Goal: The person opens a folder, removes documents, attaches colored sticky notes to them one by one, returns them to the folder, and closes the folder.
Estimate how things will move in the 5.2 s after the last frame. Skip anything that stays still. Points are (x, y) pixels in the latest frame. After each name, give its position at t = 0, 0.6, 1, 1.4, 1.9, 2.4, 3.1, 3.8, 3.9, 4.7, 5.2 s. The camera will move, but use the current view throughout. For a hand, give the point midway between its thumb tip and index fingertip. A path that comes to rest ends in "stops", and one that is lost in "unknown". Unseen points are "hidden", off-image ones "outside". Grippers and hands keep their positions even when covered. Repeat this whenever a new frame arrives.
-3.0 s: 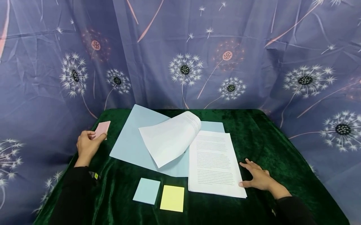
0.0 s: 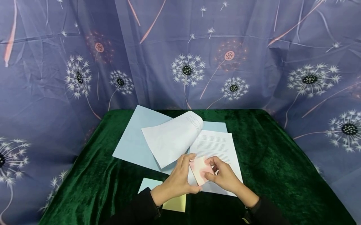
pink sticky note pad: (201, 171) (200, 171) (197, 181) (195, 179) (195, 179) (194, 179) (194, 180) (194, 179) (194, 179) (193, 178) (192, 177)
single pink sticky note: hidden hidden (202, 170) (199, 167) (198, 167) (202, 167) (203, 167) (206, 166) (206, 166) stops
left hand: (201, 172) (196, 169) (195, 171) (194, 173) (192, 174) (191, 173) (190, 174) (189, 174) (189, 174) (189, 175) (186, 175)
right hand: (207, 169) (202, 173) (202, 173) (205, 175) (205, 170) (209, 166) (211, 164) (213, 162) (213, 162) (216, 162) (216, 161)

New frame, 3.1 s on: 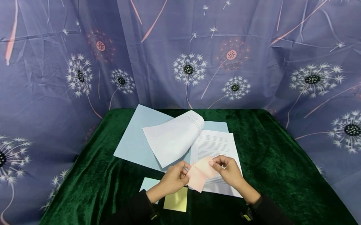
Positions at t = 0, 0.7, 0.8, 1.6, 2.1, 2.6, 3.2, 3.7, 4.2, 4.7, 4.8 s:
pink sticky note pad: (196, 180) (195, 179) (195, 179) (195, 178) (193, 177) (193, 177) (193, 177) (189, 178) (175, 180) (147, 187) (144, 188)
single pink sticky note: (205, 167) (207, 166) (208, 166) (209, 165) (210, 165) (211, 163) (213, 163) (216, 161) (218, 160) (221, 156) (222, 155)
left hand: (191, 174) (191, 174) (191, 174) (190, 175) (188, 175) (187, 175) (187, 175) (183, 175) (169, 177) (144, 182) (140, 183)
right hand: (213, 165) (214, 162) (215, 162) (217, 162) (218, 161) (220, 161) (222, 161) (225, 161) (226, 161) (229, 158) (230, 157)

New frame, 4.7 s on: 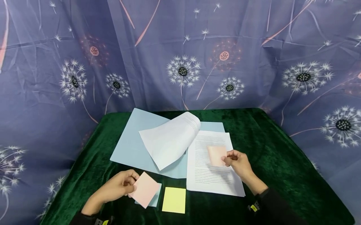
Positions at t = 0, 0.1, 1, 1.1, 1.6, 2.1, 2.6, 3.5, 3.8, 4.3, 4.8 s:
pink sticky note pad: (144, 189) (141, 191) (120, 193) (118, 194) stops
single pink sticky note: (217, 156) (218, 155) (216, 152) (215, 151) (211, 153) (211, 155) (211, 159) stops
left hand: (140, 185) (137, 186) (115, 190) (114, 190) (116, 192) (126, 187) (157, 198) (198, 197) (201, 201) stops
right hand: (226, 158) (226, 157) (224, 155) (223, 155) (221, 156) (220, 160) (216, 167) (209, 167) (207, 165) stops

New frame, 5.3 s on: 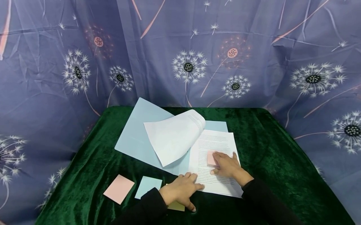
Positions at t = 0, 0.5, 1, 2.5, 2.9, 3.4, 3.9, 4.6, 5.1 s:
left hand: (203, 200) (203, 200) (203, 200) (202, 200) (202, 200) (202, 199) (203, 198) (201, 190) (197, 186)
right hand: (214, 163) (218, 169) (217, 161) (219, 169) (219, 173) (221, 177) (228, 175) (246, 184) unknown

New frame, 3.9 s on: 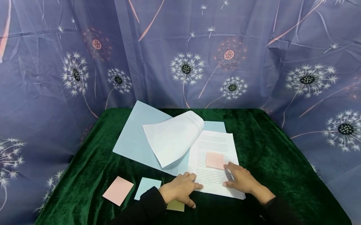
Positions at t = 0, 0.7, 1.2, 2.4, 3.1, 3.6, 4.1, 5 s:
printed white page: (215, 164) (215, 164) (215, 163) (215, 161) (210, 150) (203, 136) (191, 126) (178, 123)
left hand: (202, 198) (200, 190) (196, 186) (195, 178) (187, 167) (179, 159) (167, 150) (154, 147)
right hand: (226, 175) (244, 183) unknown

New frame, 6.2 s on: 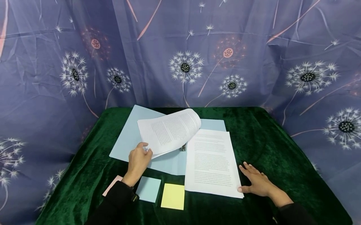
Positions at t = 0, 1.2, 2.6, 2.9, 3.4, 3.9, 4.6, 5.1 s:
blue sticky note pad: (148, 189) (148, 189) (147, 189) (145, 189) (151, 181) (168, 164) (189, 165) (192, 164)
left hand: (150, 147) (124, 180) (146, 190) (145, 189) (152, 180) (170, 166) (190, 165) (191, 164)

